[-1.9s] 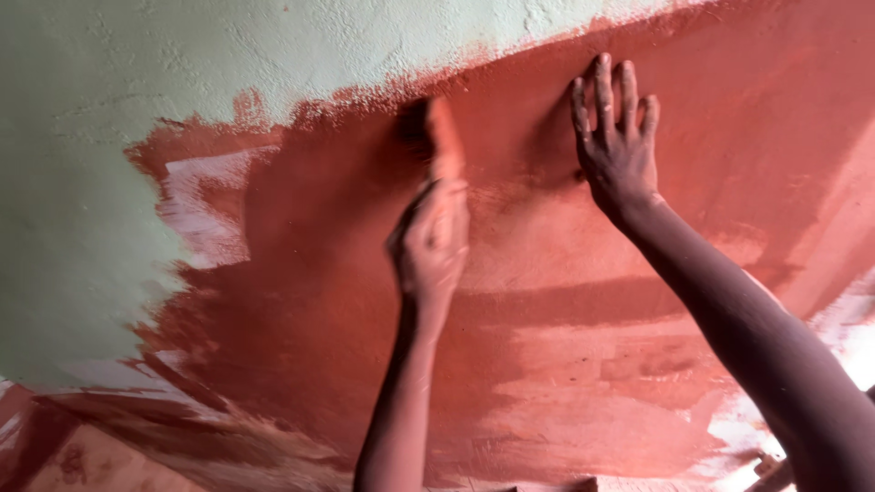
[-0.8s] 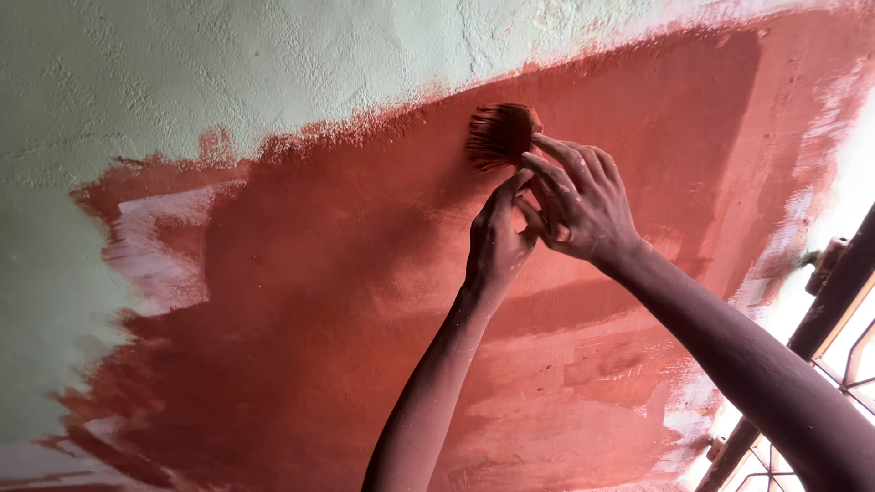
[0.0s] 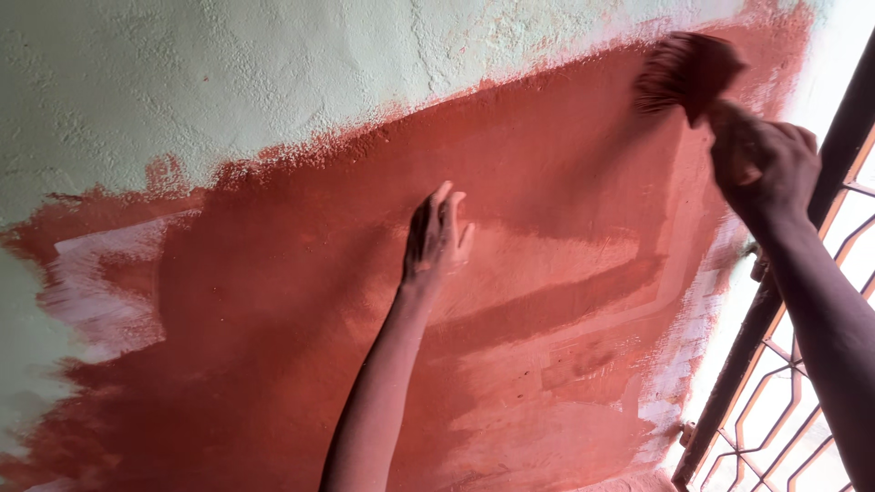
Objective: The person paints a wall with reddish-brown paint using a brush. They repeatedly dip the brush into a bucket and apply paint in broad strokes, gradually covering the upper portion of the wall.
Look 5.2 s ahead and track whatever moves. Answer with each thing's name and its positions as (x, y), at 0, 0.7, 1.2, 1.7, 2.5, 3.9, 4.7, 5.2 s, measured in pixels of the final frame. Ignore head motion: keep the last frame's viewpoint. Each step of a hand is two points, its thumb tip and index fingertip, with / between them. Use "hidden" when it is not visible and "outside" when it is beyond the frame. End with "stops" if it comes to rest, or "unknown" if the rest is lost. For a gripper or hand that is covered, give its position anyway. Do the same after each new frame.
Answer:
wide paintbrush: (711, 104) (736, 134) (684, 154) (572, 302) (557, 264) (495, 320) (510, 307) (397, 351)
left hand: (471, 225)/(460, 191) (519, 240)/(509, 192) (526, 240)/(509, 204) (518, 238)/(505, 204) (423, 287)/(435, 250) (386, 371)/(375, 318) (381, 370)/(373, 315) (385, 364)/(374, 312)
right hand: (722, 135)/(718, 124) (733, 154)/(756, 136) (671, 181)/(686, 153) (593, 347)/(573, 309) (579, 302)/(565, 296) (493, 340)/(502, 323) (494, 331)/(507, 326) (412, 384)/(400, 356)

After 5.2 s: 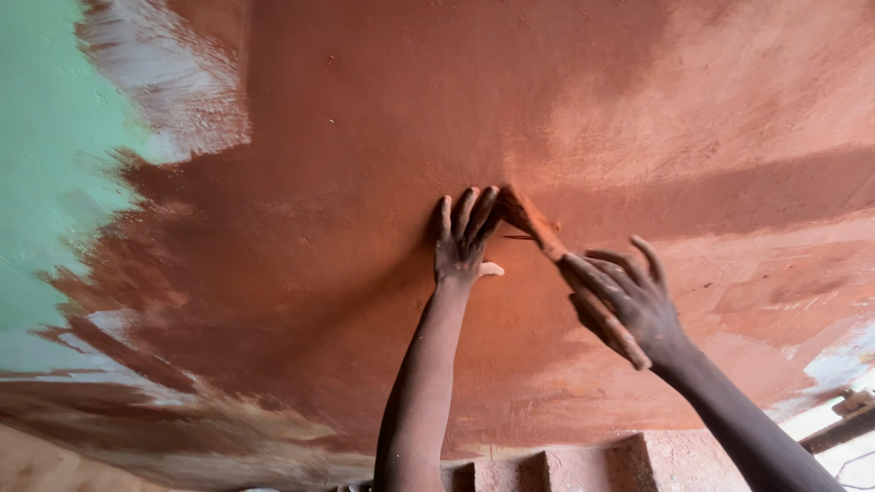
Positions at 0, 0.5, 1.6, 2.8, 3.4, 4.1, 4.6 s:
wide paintbrush: (558, 256) (553, 292) (486, 295) (575, 303) (613, 238) (683, 227) (458, 308)
left hand: (502, 275)/(502, 206) (507, 264)/(514, 191) (430, 300)/(427, 243) (422, 296)/(429, 235) (439, 296)/(443, 235) (406, 271)/(391, 214) (396, 288)/(373, 210)
right hand: (572, 305)/(568, 262) (560, 333)/(565, 295) (493, 330)/(497, 304) (581, 333)/(584, 306) (598, 262)/(618, 246) (655, 254)/(672, 242) (479, 333)/(462, 309)

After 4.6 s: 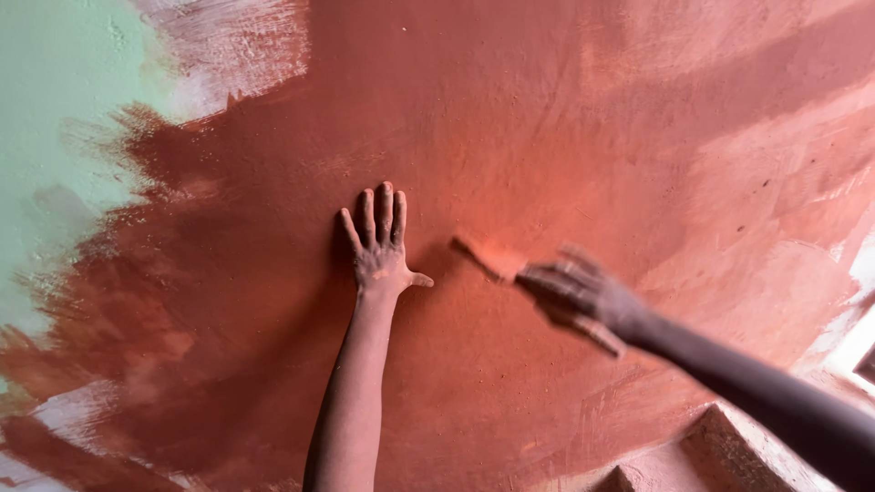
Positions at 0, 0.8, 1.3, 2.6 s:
wide paintbrush: (522, 277) (568, 167) (555, 170) (595, 61)
right hand: (551, 300)/(531, 274) (587, 204)/(565, 173) (576, 194)/(563, 182) (595, 99)/(600, 61)

